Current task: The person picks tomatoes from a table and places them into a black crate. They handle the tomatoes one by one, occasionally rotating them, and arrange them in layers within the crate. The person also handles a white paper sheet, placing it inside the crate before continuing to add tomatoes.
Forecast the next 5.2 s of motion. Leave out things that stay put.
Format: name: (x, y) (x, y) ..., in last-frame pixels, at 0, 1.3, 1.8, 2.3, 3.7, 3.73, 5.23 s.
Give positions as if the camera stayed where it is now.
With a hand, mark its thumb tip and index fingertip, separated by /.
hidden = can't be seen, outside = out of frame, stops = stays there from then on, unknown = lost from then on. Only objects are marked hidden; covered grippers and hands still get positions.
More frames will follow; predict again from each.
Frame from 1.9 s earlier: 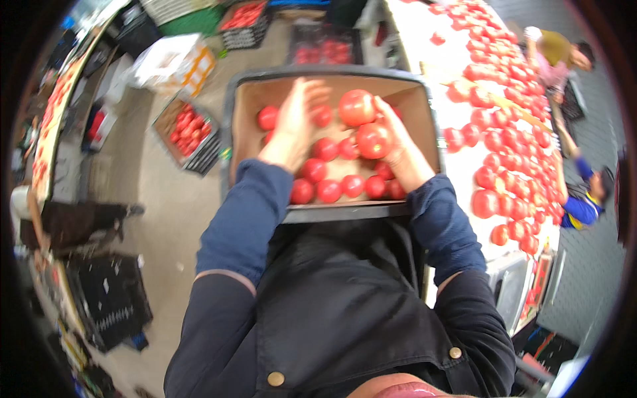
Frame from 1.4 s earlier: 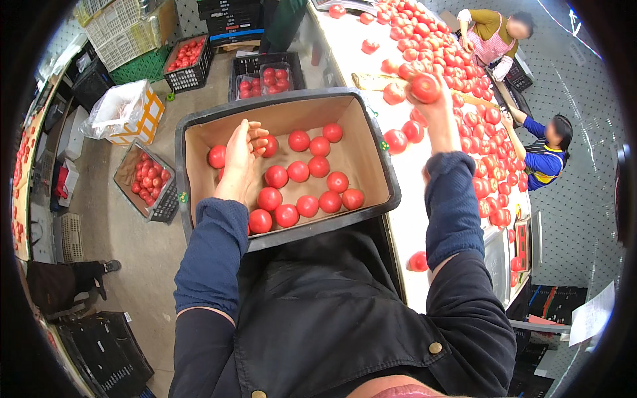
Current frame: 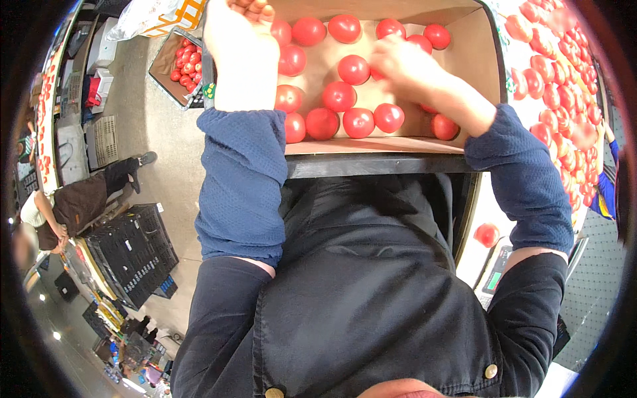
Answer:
red tomato: (390, 31) (300, 4) (299, 6) (328, 1) (411, 32) (410, 32) (400, 40)
red tomato: (344, 28) (346, 27) (324, 36) (340, 18) outside outside outside
red tomato: (309, 31) hidden hidden hidden (355, 1) (354, 1) hidden
left hand: outside outside outside outside outside outside (390, 8)/outside
right hand: (386, 77)/(378, 65) (340, 15)/(340, 8) (322, 49)/(315, 20) (335, 30)/(338, 8) outside outside outside

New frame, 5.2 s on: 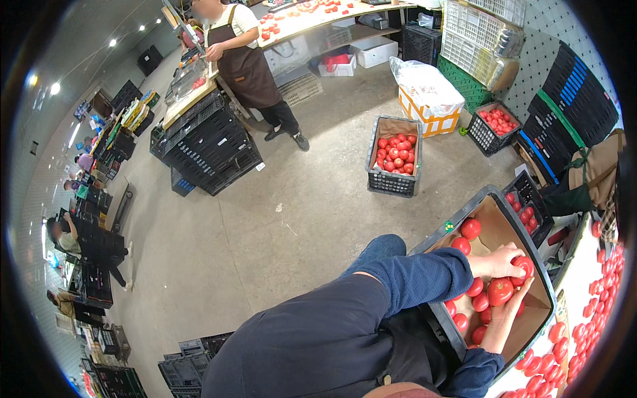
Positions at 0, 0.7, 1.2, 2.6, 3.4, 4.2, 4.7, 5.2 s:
red tomato: (500, 291) (509, 293) (509, 293) (507, 293) (512, 291) (536, 349) hidden hidden
red tomato: (522, 269) (531, 274) (531, 274) (533, 276) (537, 277) (555, 351) hidden hidden
red tomato: hidden (515, 266) (515, 264) (517, 259) (521, 259) (555, 328) hidden hidden
left hand: (521, 276)/(521, 260) (524, 249)/(525, 249) (524, 258)/(526, 256) (519, 236)/(523, 248) (517, 235)/(520, 247) (515, 237)/(516, 243) (519, 262)/(519, 259) (523, 276)/(528, 266)
right hand: (534, 279)/(519, 265) (543, 282)/(524, 264) (543, 283)/(525, 263) (547, 289)/(529, 261) (547, 292)/(532, 262) (554, 365)/(559, 335) (550, 309)/(544, 296) (458, 233)/(479, 223)

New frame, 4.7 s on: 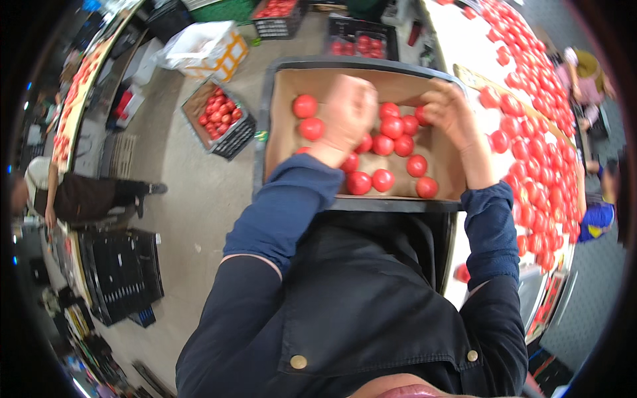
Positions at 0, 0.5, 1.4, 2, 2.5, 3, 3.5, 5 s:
red tomato: (305, 105) (301, 106) (300, 105) (388, 80) (411, 72) (423, 74) hidden hidden
red tomato: (312, 128) (310, 133) (353, 123) (398, 115) (407, 109) (375, 102) (374, 91) hidden
left hand: (360, 87)/(359, 85) (379, 95)/(372, 81) (366, 82)/(361, 75) (347, 78)/(351, 84) (378, 88)/(397, 114) (368, 86)/(378, 95) (361, 81)/(371, 81) (339, 76)/(347, 85)
right hand: (454, 90)/(433, 85) (303, 120)/(311, 93) (307, 116)/(306, 96) (411, 76)/(380, 78) (431, 72)/(396, 70) (445, 69)/(417, 64) (373, 103)/(383, 76) (386, 132)/(388, 112)

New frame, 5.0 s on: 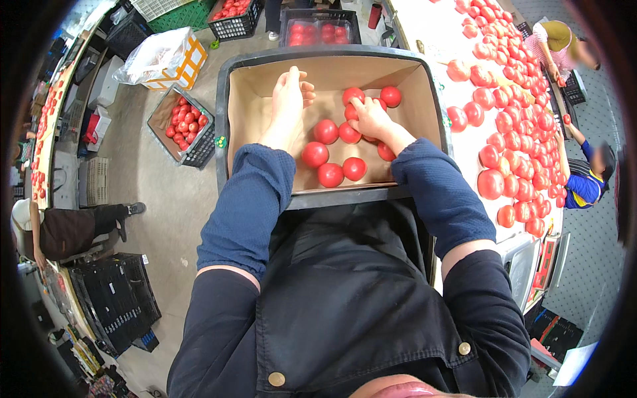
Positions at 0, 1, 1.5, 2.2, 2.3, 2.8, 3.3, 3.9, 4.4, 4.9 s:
red tomato: (354, 111) (312, 100) (317, 99) (311, 99) (311, 99) (325, 111) (470, 133) hidden hidden hidden
red tomato: (352, 97) (336, 73) (321, 64) (311, 67) (311, 68) (327, 81) (474, 109) hidden hidden hidden
red tomato: (349, 131) (349, 131) (352, 131) (415, 102) (477, 98) hidden hidden hidden hidden hidden
red tomato: (372, 129) (372, 129) (393, 114) (437, 85) (504, 97) hidden hidden hidden hidden hidden
left hand: (294, 68)/(304, 75) (291, 65)/(310, 79) (293, 53)/(337, 62) (285, 56)/(321, 65) (287, 57)/(321, 66) (314, 66)/(334, 77) (315, 62)/(345, 69) (239, 60)/(246, 59) (252, 62)/(259, 62) (258, 63)/(265, 64)
right hand: (352, 119)/(353, 97) (342, 68)/(335, 65) (351, 140)/(365, 123) (444, 83)/(421, 77) (500, 105)/(480, 87) (380, 96)/(380, 85) (490, 123)/(469, 106) (373, 107)/(370, 102) (333, 110)/(343, 105) (331, 98)/(337, 99)

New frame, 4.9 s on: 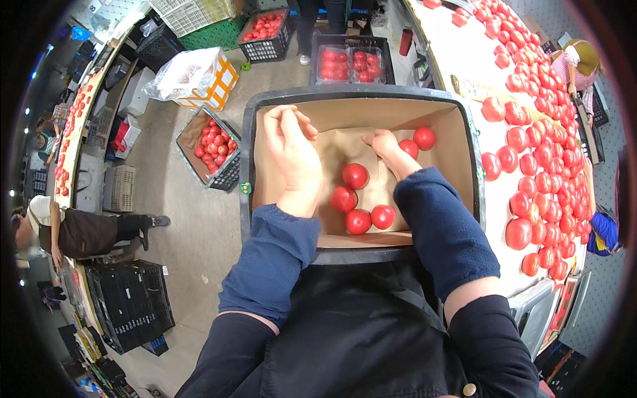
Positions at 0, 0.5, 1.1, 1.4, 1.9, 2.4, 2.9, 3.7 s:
brown paper sheet: (333, 159) (341, 153) (402, 154) (292, 141) (324, 98) (240, 55) (267, 26) (276, 76)
brown paper sheet: (446, 159) (446, 159) (446, 159) (446, 159) (446, 159) (396, 174) (365, 191) outside
left hand: (287, 109)/(295, 109) (292, 106)/(291, 105) (316, 93)/(298, 75) (260, 98)/(257, 94) (273, 100)/(271, 94) (287, 100)/(291, 92) (308, 101)/(308, 94) (292, 99)/(294, 86)
right hand: (364, 136)/(370, 137) (403, 118)/(404, 114) (547, 91)/(544, 76) (447, 97)/(448, 85) (356, 186)/(353, 185) (381, 171)/(379, 170) (387, 142)/(390, 140) unknown

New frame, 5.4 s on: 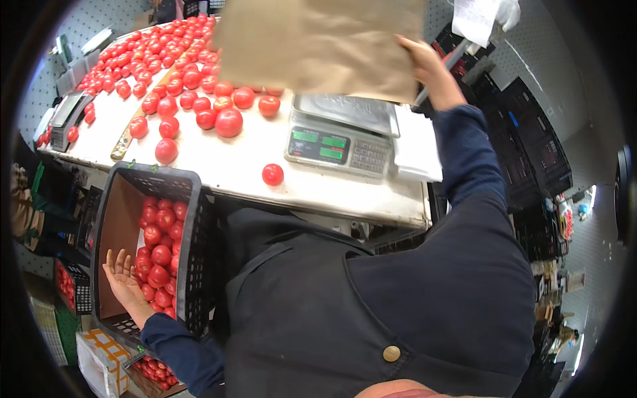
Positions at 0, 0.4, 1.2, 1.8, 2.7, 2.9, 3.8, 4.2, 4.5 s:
black plastic crate: (151, 254) (151, 254) (151, 254) (167, 261) (170, 260) stops
brown paper sheet: (318, 45) (480, 142) hidden hidden hidden hidden hidden hidden hidden
brown paper sheet: (328, 50) (483, 147) hidden hidden hidden hidden hidden hidden hidden
red tomato: hidden hidden hidden (184, 311) (184, 311) (185, 313) hidden hidden (168, 309)
left hand: (105, 260)/(111, 246) (103, 259)/(108, 246) (120, 249)/(122, 246) (215, 235)/(200, 204) (203, 224)/(197, 203) (212, 213)/(205, 195) (217, 238)/(221, 229) (224, 252)/(228, 245) (213, 222)/(210, 204)
right hand: (387, 36)/(382, 36) (495, 188)/(498, 179) (327, 48)/(325, 42) (154, 210)/(149, 192) (153, 267)/(151, 265) (190, 307)/(181, 312) (197, 320)/(192, 322) (194, 322)/(192, 323) (174, 303)/(167, 307)

